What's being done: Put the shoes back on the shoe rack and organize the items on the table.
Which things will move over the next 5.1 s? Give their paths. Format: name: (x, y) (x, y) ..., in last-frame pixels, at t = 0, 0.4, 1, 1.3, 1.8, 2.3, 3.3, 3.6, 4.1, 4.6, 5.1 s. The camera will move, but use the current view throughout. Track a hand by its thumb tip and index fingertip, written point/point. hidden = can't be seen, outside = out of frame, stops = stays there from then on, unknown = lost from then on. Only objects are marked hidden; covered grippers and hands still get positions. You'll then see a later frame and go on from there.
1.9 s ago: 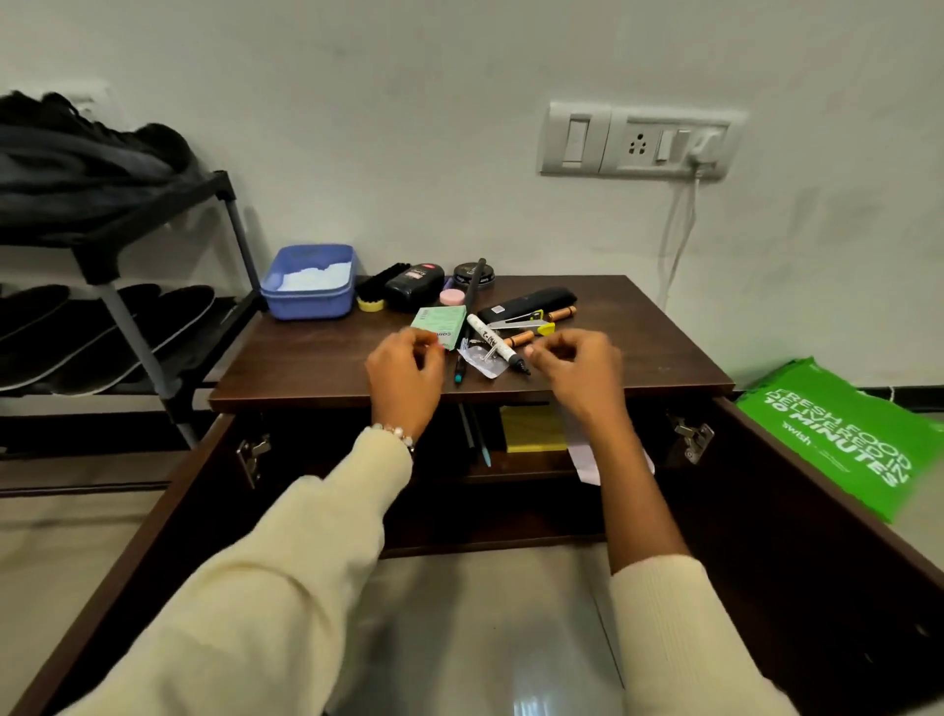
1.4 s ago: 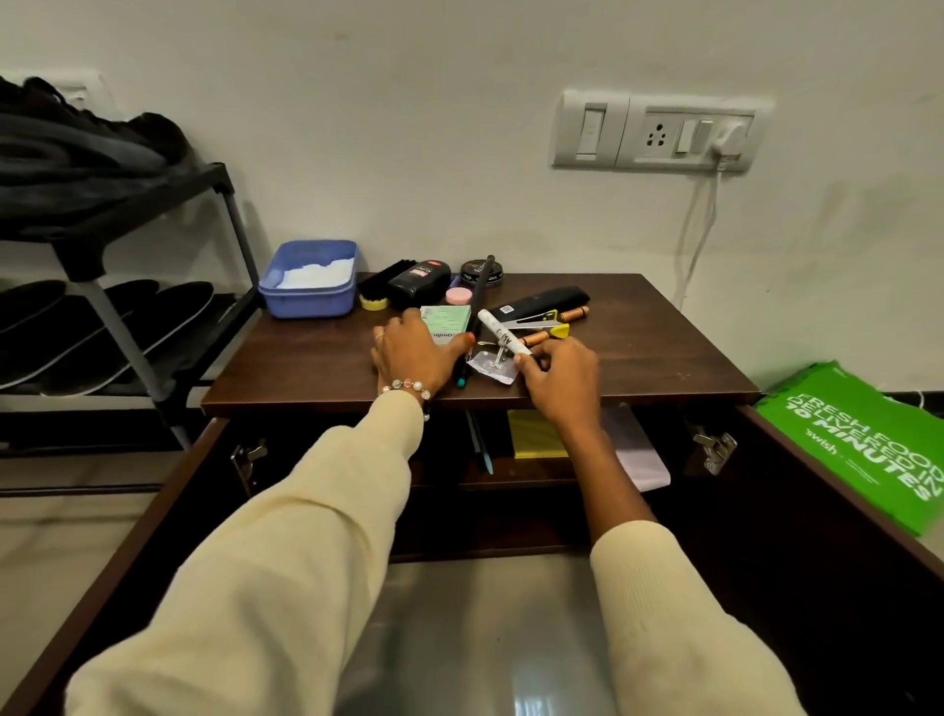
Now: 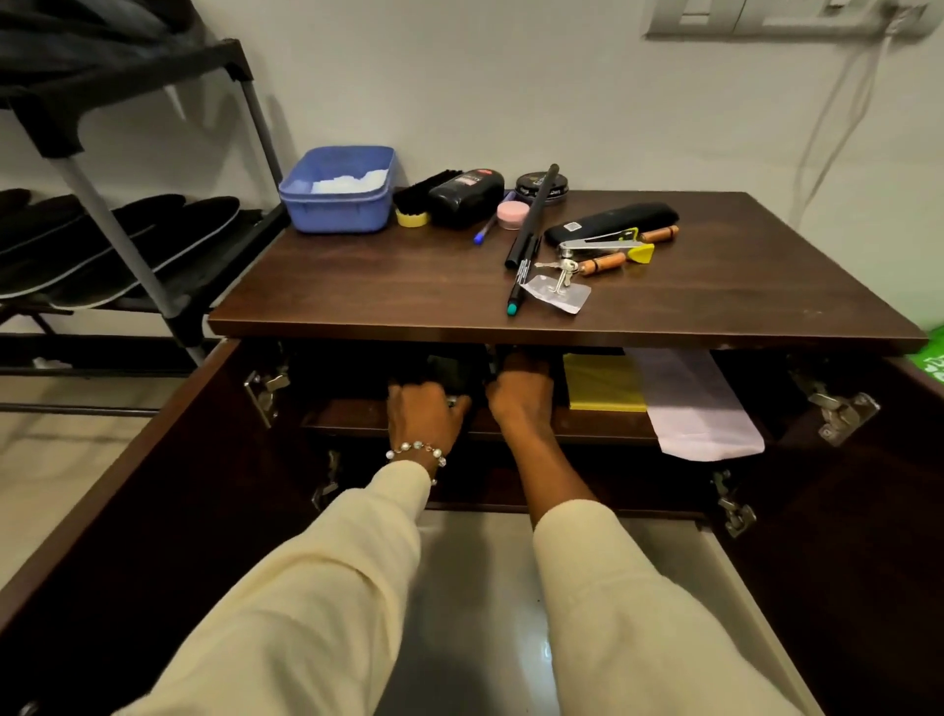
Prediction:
small green box: (448, 373) (468, 369) (487, 381) stops
white marker with black cap: (493, 359) (509, 366) stops
black pen with teal end: (521, 281) (521, 281) (521, 281) (521, 281) (521, 281) (521, 281) (486, 193) (482, 373) (446, 379) (407, 386) (366, 393)
copper-coloured battery: (602, 264) (602, 264) (602, 264) (602, 264) (602, 264) (586, 272) (700, 250) (528, 385) hidden hidden hidden
left hand: (463, 394)/(433, 406) (486, 397)/(455, 392) (473, 418)/(464, 389) (468, 385)/(489, 375) (473, 259)/(476, 260) (480, 255)/(489, 257) (482, 228)/(484, 234) (475, 403)/(471, 392) (396, 388)/(387, 404) (400, 388)/(397, 392) (394, 397)/(402, 387)
right hand: (497, 373)/(504, 356) (523, 389)/(527, 381) (548, 382)/(547, 403) (643, 336)/(649, 372) (613, 289)/(613, 250) (608, 264)/(587, 245) (708, 246)/(703, 235) (535, 373)/(518, 370) (437, 386)/(442, 387) (455, 367)/(463, 357) (501, 384)/(496, 394)

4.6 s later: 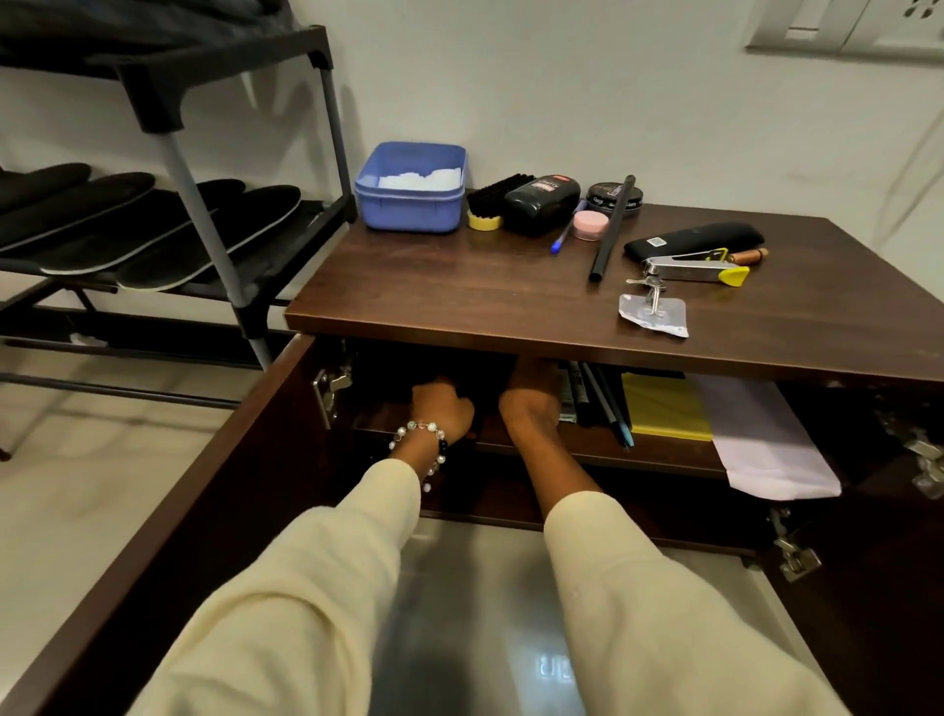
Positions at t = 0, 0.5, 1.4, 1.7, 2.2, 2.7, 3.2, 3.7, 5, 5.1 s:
black pen with teal end: (511, 404) (470, 409) (470, 409) (470, 409) (470, 409) (470, 409) (470, 409) (470, 409) (470, 409) hidden
small silver keys: (652, 289) (652, 289) (652, 289) (652, 289) (718, 282) (617, 400) (489, 395) hidden hidden hidden
small silver foil packet: (653, 314) (653, 314) (653, 314) (673, 319) (674, 318) (555, 409) (429, 394) hidden hidden hidden
left hand: (455, 395)/(450, 399) (451, 405)/(458, 394) (642, 278)/(634, 260) (676, 322)/(651, 299) (669, 320)/(639, 315) (530, 394)/(524, 398) (405, 403)/(406, 401) (422, 401)/(422, 400) (430, 414)/(451, 388) (458, 414)/(480, 396)
right hand: (517, 378)/(523, 368) (568, 400)/(561, 411) (780, 291)/(790, 276) (697, 298)/(663, 244) (713, 278)/(712, 278) (617, 413)/(597, 410) (496, 401)/(494, 395) (501, 364)/(513, 363) (545, 391)/(542, 385) (556, 395)/(554, 395)

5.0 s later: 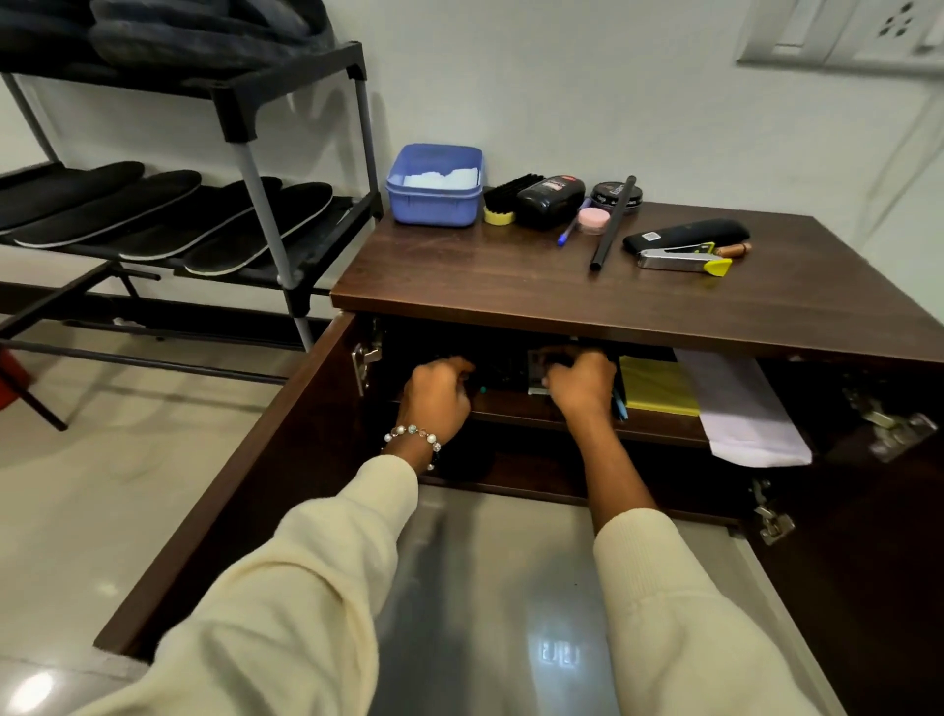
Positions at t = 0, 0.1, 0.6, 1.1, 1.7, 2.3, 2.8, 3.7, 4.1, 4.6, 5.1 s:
copper-coloured battery: (733, 250) (733, 250) (733, 250) (733, 250) (743, 257) (803, 255) (571, 388) hidden hidden hidden hidden
long black rod: (614, 223) (614, 223) (614, 223) (614, 223) (618, 212) (660, 190) (466, 361) (404, 368) hidden hidden hidden
left hand: (451, 384)/(469, 362) (476, 383)/(496, 369) (672, 256)/(672, 263) (665, 271)/(676, 229) (637, 248)/(631, 222) (590, 279)/(589, 256) (428, 438)/(424, 431) (398, 411)/(392, 394) (402, 402)/(393, 385) (402, 396)/(401, 387) (417, 381)/(392, 370)
right hand: (554, 366)/(552, 362) (564, 369)/(562, 369) (775, 294)/(770, 301) (764, 271)/(772, 230) (764, 257)/(753, 248) (788, 272)/(798, 237) (566, 403)/(550, 392) (425, 350)/(443, 357) (443, 357)/(451, 352) (461, 362)/(469, 354) (484, 369)/(487, 364)

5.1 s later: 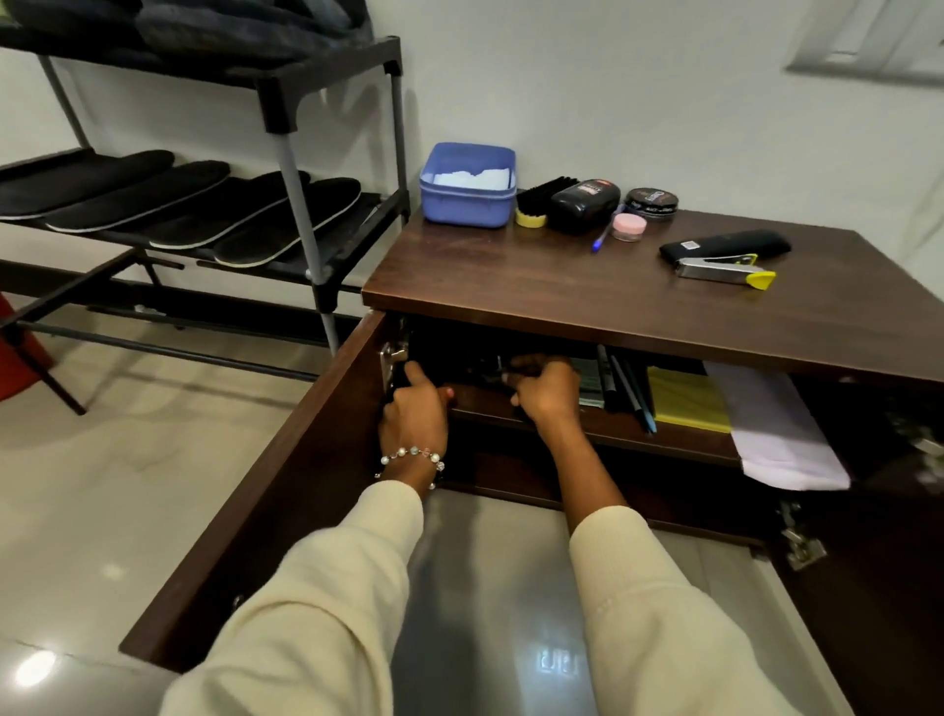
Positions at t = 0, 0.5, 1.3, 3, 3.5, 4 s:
black remote control: (724, 247) (724, 247) (731, 246) (667, 581) (670, 488) (678, 490)
yellow and silver stapler: (724, 272) (724, 272) (723, 270) (770, 580) (729, 506) (710, 499)
left hand: (441, 385)/(415, 372) (572, 348)/(547, 394) (679, 246)/(684, 221) (648, 597)/(638, 583) (668, 500)/(665, 487) (672, 508)/(659, 495)
right hand: (509, 375)/(511, 370) (654, 387)/(649, 388) (737, 274)/(745, 231) (761, 587)/(753, 593) (723, 504)/(722, 499) (719, 503)/(727, 498)

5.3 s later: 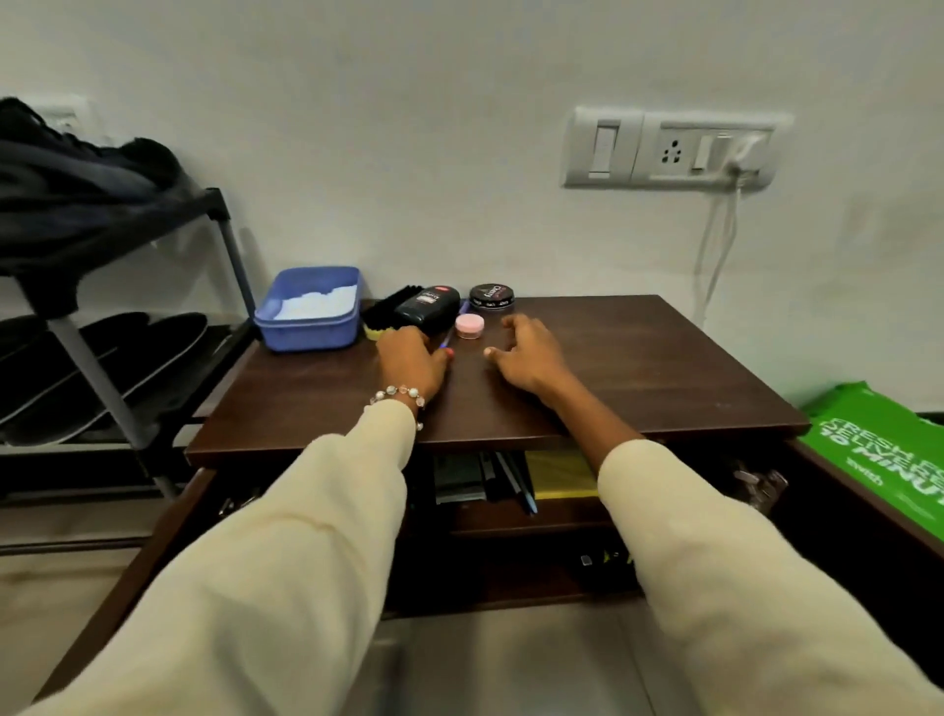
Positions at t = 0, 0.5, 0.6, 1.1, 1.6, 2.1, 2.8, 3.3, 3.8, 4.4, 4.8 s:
blue ballpoint pen: (454, 326) (453, 321) (448, 324) (506, 312) (561, 570) (495, 567) (507, 566) (506, 571) stops
small pink jar: (469, 325) (476, 335) (489, 323) (545, 369) (610, 600) (557, 553) (537, 540) stops
left hand: (450, 349)/(427, 350) (439, 336)/(426, 333) (440, 337)/(425, 341) (464, 379)/(467, 388) (501, 615)/(507, 610) (488, 586)/(482, 599) (512, 578)/(502, 582) (494, 543)/(499, 552) (422, 341)/(412, 327) (434, 320)/(399, 281) (436, 315)/(407, 276)
right hand: (484, 347)/(503, 321) (460, 338)/(477, 321) (472, 330)/(491, 310) (539, 393)/(526, 357) (623, 626)/(595, 600) (550, 564)/(553, 550) (541, 547)/(557, 530) (531, 579)/(529, 574) (492, 373)/(507, 355) (466, 307)/(516, 276) (472, 302)/(511, 274)

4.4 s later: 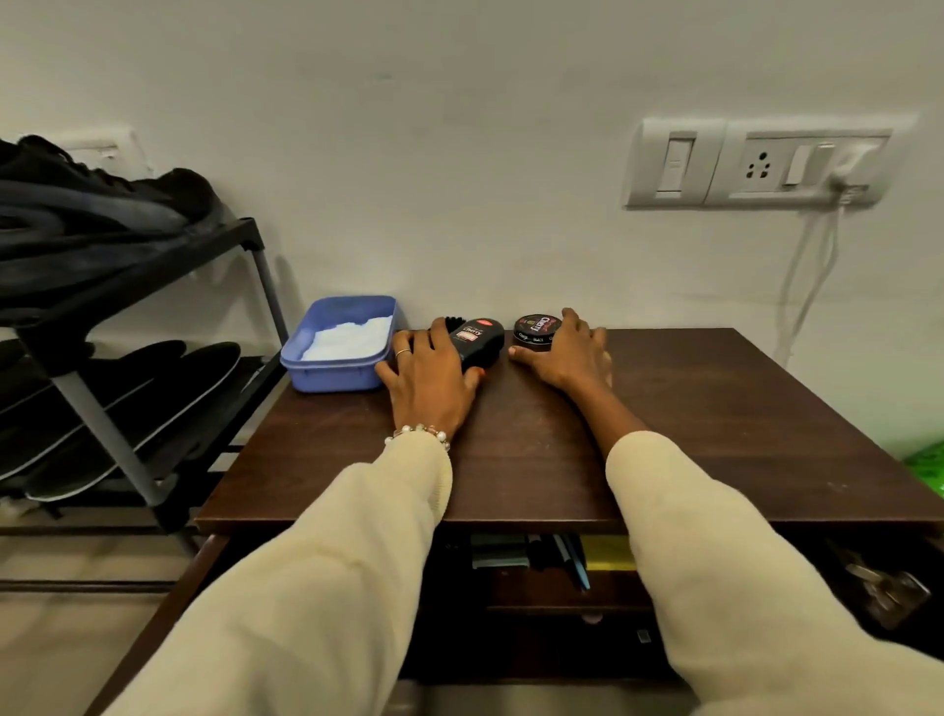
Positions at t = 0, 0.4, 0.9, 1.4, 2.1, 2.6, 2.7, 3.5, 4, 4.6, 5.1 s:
black shoe shiner case with red logo: (475, 343) (479, 341) (501, 382) (539, 641) (450, 632) (465, 620) (465, 624) (456, 644) stops
round shoe polish tin: (537, 331) (541, 331) (578, 389) (616, 713) (519, 629) (515, 619) (517, 622) (511, 639) stops
yellow shoe brush with black bristles: (448, 325) (441, 331) (431, 339) (431, 349) (431, 349) (431, 349) (431, 349) (431, 349) (435, 346) (465, 379) (506, 543)
left hand: (476, 363)/(439, 317) (479, 358)/(447, 313) (508, 423)/(458, 358) outside/(499, 628) (475, 649)/(426, 624) (494, 648)/(444, 618) (483, 650)/(437, 621) (371, 448)/(369, 484) (347, 415)/(349, 406) (343, 413)/(351, 410) (357, 492)/(372, 514)
right hand: (513, 345)/(570, 309) (519, 340)/(564, 307) (577, 407)/(584, 379) outside/(598, 666) (512, 663)/(526, 622) (512, 626)/(535, 572) (520, 630)/(536, 591) (447, 490)/(453, 493) (457, 387)/(426, 331) (446, 394)/(457, 356) (452, 559)/(444, 532)

